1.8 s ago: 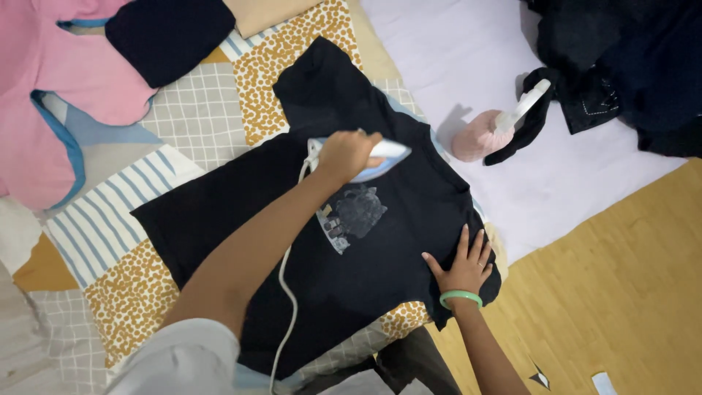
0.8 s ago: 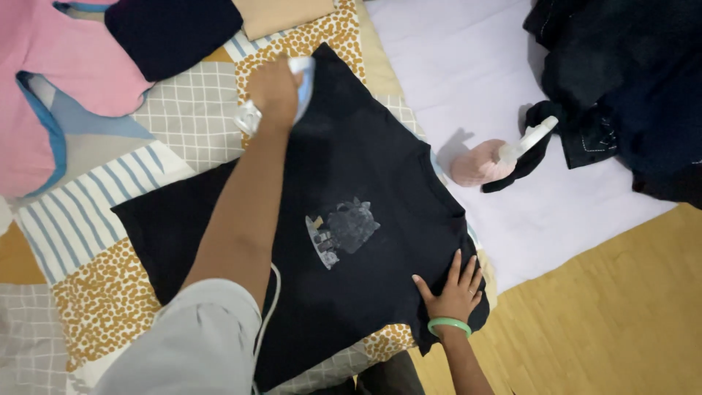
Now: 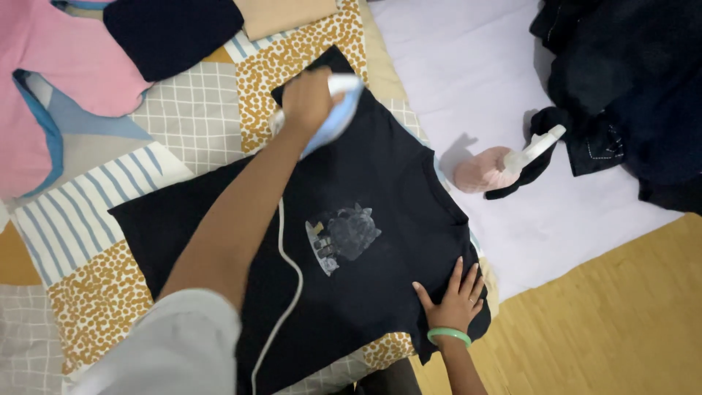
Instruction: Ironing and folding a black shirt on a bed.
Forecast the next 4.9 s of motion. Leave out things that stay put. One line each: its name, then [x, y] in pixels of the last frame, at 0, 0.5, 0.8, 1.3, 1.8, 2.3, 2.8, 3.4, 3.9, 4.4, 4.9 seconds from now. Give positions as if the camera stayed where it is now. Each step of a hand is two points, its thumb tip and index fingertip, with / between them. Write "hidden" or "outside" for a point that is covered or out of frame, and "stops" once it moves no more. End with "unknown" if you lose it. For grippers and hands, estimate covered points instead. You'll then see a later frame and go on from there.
blue and white iron: [327, 111] [315, 128] [300, 228] [150, 218] [74, 203] [41, 210] [26, 214] stops
pink spray bottle: [493, 169] [493, 169] [493, 169] [493, 169] [493, 169] [493, 169] [504, 153] [387, 325] outside [91, 331] [38, 323]
left hand: [344, 95]/[329, 81] [328, 118]/[313, 105] [310, 237]/[300, 217] [125, 219]/[99, 219] [55, 238]/[25, 236] [108, 225]/[48, 230] [519, 176]/[526, 116] [410, 276]/[405, 262] outside [47, 349]/outside [155, 378]/[115, 382]
right hand: [414, 285]/[462, 259] [415, 287]/[463, 259] [417, 284]/[465, 257] [425, 284]/[472, 256] [430, 286]/[473, 258] [467, 286]/[495, 273] [467, 290]/[484, 275] [472, 281]/[475, 270] [474, 272]/[480, 260] [470, 277]/[487, 263] [467, 274]/[479, 270]

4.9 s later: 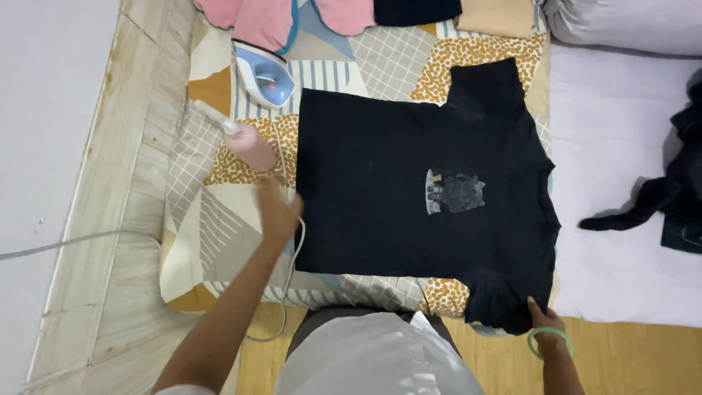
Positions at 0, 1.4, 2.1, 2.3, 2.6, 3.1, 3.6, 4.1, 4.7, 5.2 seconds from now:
black printed T-shirt: [428, 192] [484, 91] [429, 102] [426, 121] [425, 117] [417, 138] [435, 131] [425, 145] [424, 137] [419, 147]
left hand: [297, 198]/[279, 181] outside [329, 1]/outside [324, 86]/[318, 88] [309, 155]/[292, 154] [281, 185]/[269, 178] [292, 113]/[301, 114] [303, 155]/[293, 151] [293, 164]/[288, 172] [296, 172]/[296, 176]
right hand: [528, 296]/[536, 305] outside outside [545, 100]/[559, 103] [520, 211]/[520, 222] [531, 262]/[526, 273] [588, 180]/[581, 182] [545, 202]/[547, 206] [550, 209]/[548, 218] [541, 221]/[546, 219]

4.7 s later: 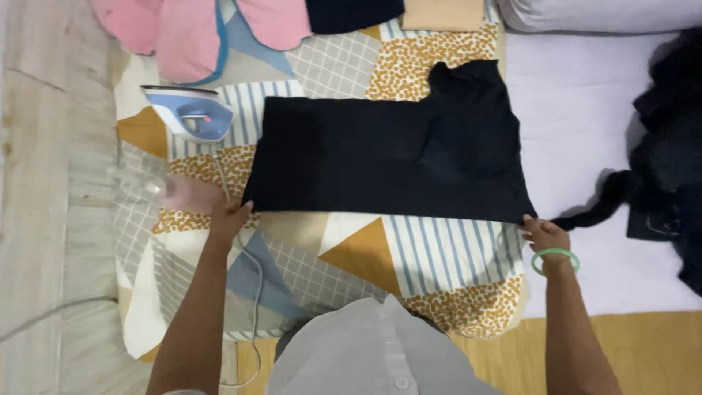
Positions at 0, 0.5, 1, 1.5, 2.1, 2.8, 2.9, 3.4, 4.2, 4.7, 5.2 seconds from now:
black printed T-shirt: [389, 157] [386, 167] [390, 181] [395, 197] [387, 203] [398, 195] [394, 198] [401, 209] [400, 201] [394, 224] [403, 222]
left hand: [254, 204]/[250, 213] [259, 212]/[260, 214] [259, 223]/[251, 221] [254, 232]/[245, 224] [447, 178]/[436, 154] [466, 216]/[467, 216] [449, 237]/[454, 236] [413, 210]/[421, 195] [289, 158]/[286, 148] [273, 241]/[274, 229] [292, 216]/[291, 204]
right hand: [525, 217]/[524, 225] [517, 228]/[522, 224] [518, 237]/[524, 241] [536, 246]/[558, 245] [509, 208]/[502, 206] [529, 214]/[498, 212] [535, 212]/[499, 211] [516, 202]/[533, 193] [517, 132]/[518, 132] [520, 245]/[525, 239] [531, 189]/[538, 184]

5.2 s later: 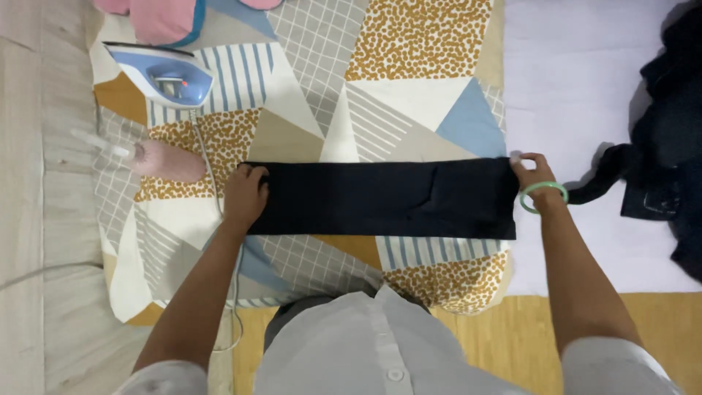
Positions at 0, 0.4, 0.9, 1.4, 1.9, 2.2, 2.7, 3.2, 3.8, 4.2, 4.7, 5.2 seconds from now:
black printed T-shirt: [380, 199] [378, 207] [377, 207] [379, 206] [372, 210] [406, 206] [427, 206] [426, 205] [478, 204] [492, 207] [518, 196] [401, 170]
left hand: [264, 190]/[262, 178] [381, 206]/[377, 196] [441, 209]/[426, 206] [401, 205]/[388, 194] [259, 212]/[235, 206] [348, 206]/[336, 187] [356, 212]/[341, 184] [350, 200]/[334, 190] [478, 199]/[483, 180] [480, 222]/[479, 186] [510, 244]/[523, 211] [409, 228]/[424, 200]
right hand: [513, 165]/[521, 161] [500, 191]/[519, 192] [502, 212]/[516, 206] [493, 208]/[505, 197] [421, 214]/[432, 193] [423, 190]/[402, 191] [419, 208]/[430, 194] [424, 208]/[435, 188] [532, 224]/[518, 211] [543, 229]/[561, 220] [557, 196]/[517, 187] [450, 172]/[441, 162]

